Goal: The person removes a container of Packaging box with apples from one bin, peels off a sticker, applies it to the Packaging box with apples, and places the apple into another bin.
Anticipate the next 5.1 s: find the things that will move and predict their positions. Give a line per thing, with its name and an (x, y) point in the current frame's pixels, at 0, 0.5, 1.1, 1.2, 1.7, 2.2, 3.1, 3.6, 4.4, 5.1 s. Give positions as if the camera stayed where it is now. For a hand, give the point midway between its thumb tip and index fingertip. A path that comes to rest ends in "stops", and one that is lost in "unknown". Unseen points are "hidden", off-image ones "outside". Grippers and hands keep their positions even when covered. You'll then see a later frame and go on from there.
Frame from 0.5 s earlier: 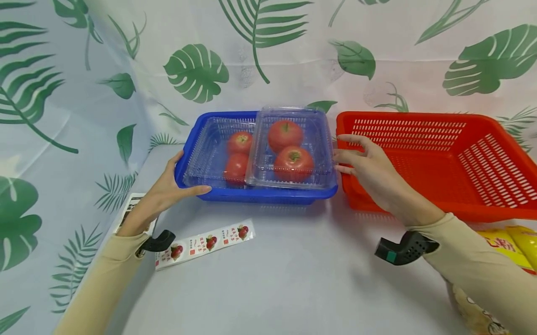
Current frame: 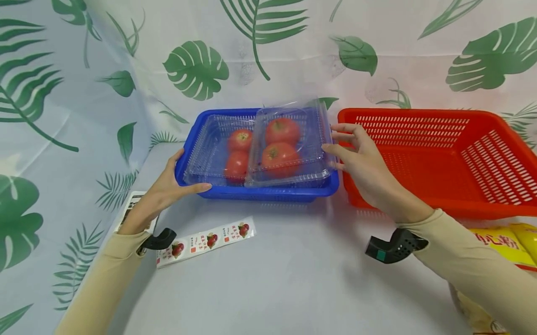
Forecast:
clear plastic box with two red fruits: (290, 145) (291, 145) (287, 140) (288, 139) (287, 140) (293, 133) (315, 232) (332, 281) (315, 279) (313, 255)
right hand: (337, 134) (332, 143) (327, 132) (326, 134) (321, 137) (330, 136) (393, 218) (395, 246) (366, 229) (364, 219)

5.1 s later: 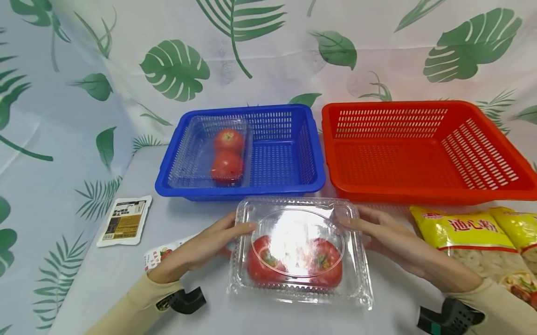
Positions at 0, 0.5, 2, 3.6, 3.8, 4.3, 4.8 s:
white strip of apple stickers: (166, 253) (166, 253) (199, 251) (254, 200) (253, 211) (257, 225) (260, 222)
apple label sticker: hidden hidden (224, 232) (264, 160) (270, 166) (272, 187) (275, 185)
left hand: (263, 216) (261, 215) (225, 241) (263, 193) (277, 194) (286, 197) (290, 199)

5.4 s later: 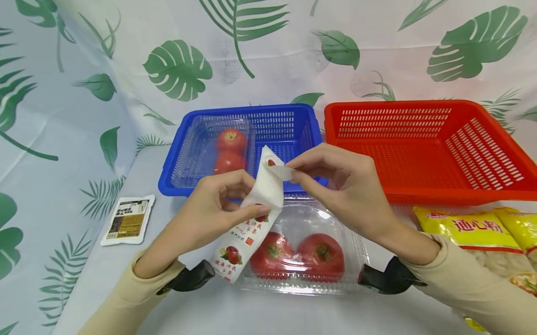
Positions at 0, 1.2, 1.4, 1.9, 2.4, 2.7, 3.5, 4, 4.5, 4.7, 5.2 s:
white strip of apple stickers: (253, 216) (195, 247) (197, 245) (197, 241) (200, 241) (194, 241) stops
apple label sticker: (278, 169) (293, 183) (294, 189) (293, 196) (293, 204) (291, 206) (283, 198) (296, 217) (298, 234) stops
left hand: (275, 204) (218, 241) (219, 240) (217, 232) (222, 222) (248, 229) (293, 211) (304, 228) (302, 239) stops
right hand: (301, 175) (320, 178) (319, 182) (319, 191) (320, 198) (317, 200) (305, 231) (311, 218) (311, 233) (311, 237) (310, 240)

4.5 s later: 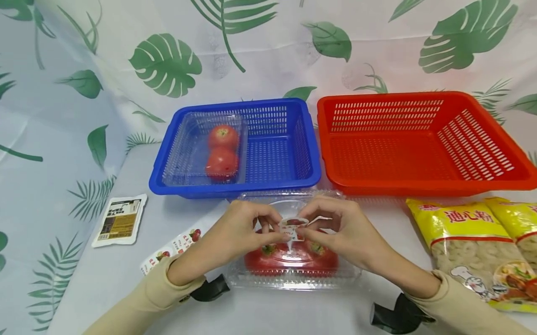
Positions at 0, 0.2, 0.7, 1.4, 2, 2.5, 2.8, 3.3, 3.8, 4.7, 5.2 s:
left hand: (295, 235) (294, 238) (293, 238) (292, 238) (292, 223) (292, 213) (289, 211) (282, 210) (291, 223) (285, 246) (285, 254)
right hand: (305, 229) (305, 233) (304, 236) (302, 232) (298, 221) (298, 211) (300, 206) (306, 218) (307, 225) (311, 242) (312, 250)

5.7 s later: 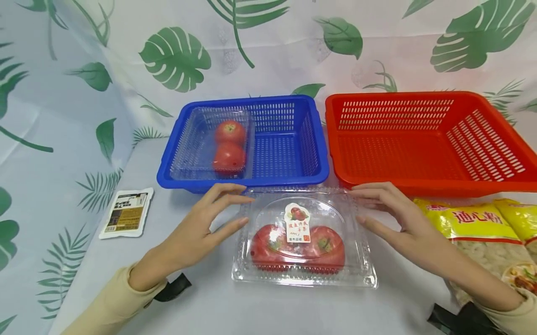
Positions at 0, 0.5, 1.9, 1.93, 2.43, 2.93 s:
clear plastic box with two red fruits: (302, 238) (301, 238) (298, 274) (298, 276) (295, 262) (304, 213)
apple label sticker: (298, 223) (297, 224) (291, 279) (291, 282) (289, 252) (303, 191)
left hand: (261, 212) (257, 215) (269, 221) (271, 221) (250, 186) (266, 200)
right hand: (359, 209) (369, 210) (337, 248) (335, 250) (338, 240) (362, 209)

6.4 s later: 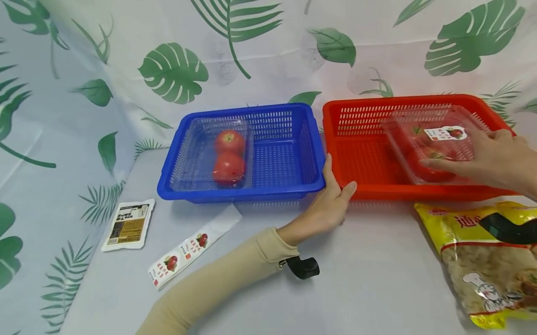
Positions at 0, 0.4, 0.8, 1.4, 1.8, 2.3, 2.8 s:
left hand: (350, 166) (350, 166) (349, 166) (351, 184) (273, 188) (196, 169) (189, 171)

